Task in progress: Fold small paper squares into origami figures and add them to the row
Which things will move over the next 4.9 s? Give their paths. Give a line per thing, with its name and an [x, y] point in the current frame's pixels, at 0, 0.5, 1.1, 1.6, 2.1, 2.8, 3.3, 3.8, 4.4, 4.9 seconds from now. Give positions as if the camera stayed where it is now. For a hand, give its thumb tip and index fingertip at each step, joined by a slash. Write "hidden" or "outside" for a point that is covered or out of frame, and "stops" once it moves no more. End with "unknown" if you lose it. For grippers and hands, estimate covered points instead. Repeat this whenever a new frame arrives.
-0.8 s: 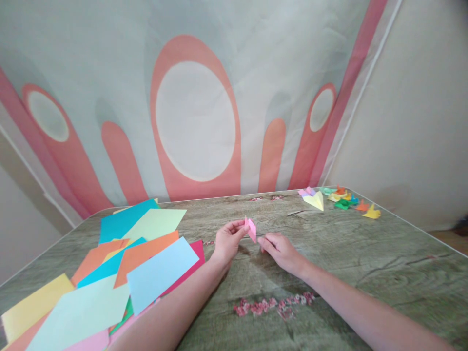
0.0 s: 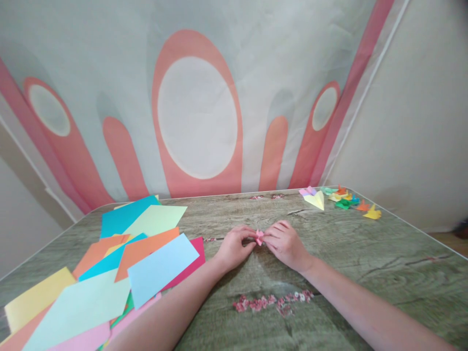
left hand: [257, 243]/[261, 239] [258, 247]/[260, 249] [257, 248]/[255, 249] [257, 246]/[255, 246] [257, 243]/[257, 245] [257, 239]/[254, 243] [257, 241]/[252, 240] [257, 239]/[258, 237] stops

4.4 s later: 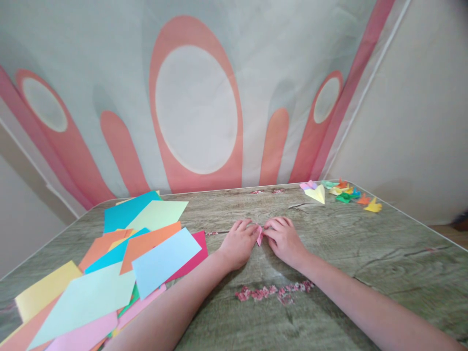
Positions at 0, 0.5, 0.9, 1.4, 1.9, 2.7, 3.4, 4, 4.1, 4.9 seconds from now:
left hand: [253, 242]/[263, 232] [256, 243]/[261, 233] [255, 243]/[259, 236] [253, 240]/[260, 238] [257, 238]/[255, 222] [256, 234]/[259, 233] [259, 231]/[259, 227] [262, 237]/[263, 235] [261, 235]/[262, 236] [257, 238]/[258, 239]

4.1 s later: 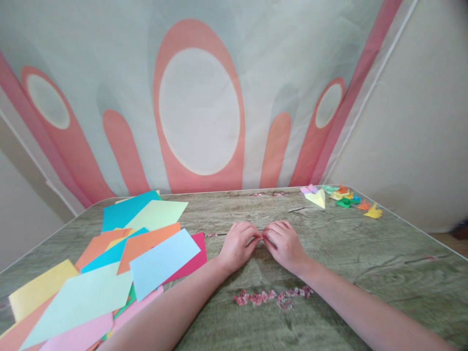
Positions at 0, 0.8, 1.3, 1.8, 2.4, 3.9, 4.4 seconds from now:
left hand: [262, 239]/[262, 240] [257, 241]/[258, 242] [259, 240]/[258, 242] [258, 235]/[255, 240] [258, 237]/[254, 238] [257, 234]/[254, 233] [255, 239]/[259, 237]

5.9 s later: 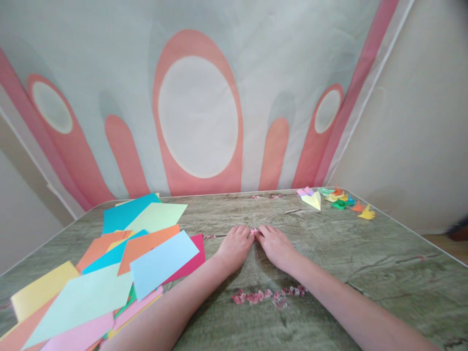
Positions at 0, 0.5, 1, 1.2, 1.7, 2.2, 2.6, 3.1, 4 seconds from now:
small pink origami figure: [254, 232] [254, 235] [255, 235] [255, 237] [255, 239] [255, 239] [254, 239] [253, 238] [252, 242]
left hand: [251, 243]/[255, 238] [249, 234]/[250, 232] [250, 235]/[249, 232] [252, 237]/[251, 234] [252, 240]/[252, 237] [252, 241]/[254, 241] [253, 240]/[254, 240] [252, 240]/[253, 241] [256, 241]/[256, 249]

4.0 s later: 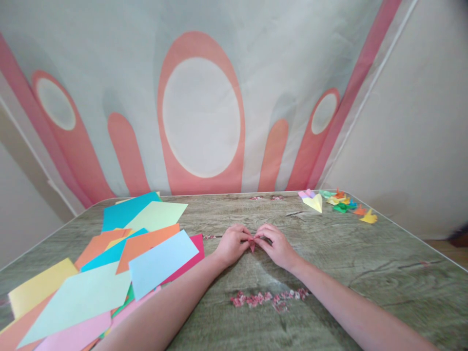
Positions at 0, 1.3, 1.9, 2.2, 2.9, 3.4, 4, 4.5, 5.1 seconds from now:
left hand: [256, 242]/[256, 250] [256, 238]/[255, 248] [256, 237]/[255, 241] [255, 237]/[255, 240] [253, 233]/[253, 235] [254, 233]/[250, 233] [253, 232]/[251, 235] [252, 233]/[252, 235] [255, 241]/[254, 238]

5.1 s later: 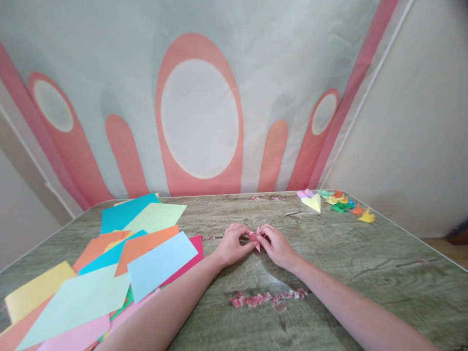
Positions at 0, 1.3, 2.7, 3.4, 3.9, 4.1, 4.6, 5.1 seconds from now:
left hand: [255, 242]/[254, 239] [252, 242]/[253, 242] [253, 246]/[253, 239] [251, 245]/[255, 239] [252, 245]/[254, 232] [254, 245]/[251, 226] [257, 242]/[259, 240] [252, 236]/[256, 237]
right hand: [259, 237]/[260, 241] [257, 240]/[257, 243] [259, 239]/[257, 238] [262, 237]/[255, 227] [261, 234]/[257, 228] [259, 234]/[257, 228] [260, 234]/[257, 229] [261, 235]/[262, 233]

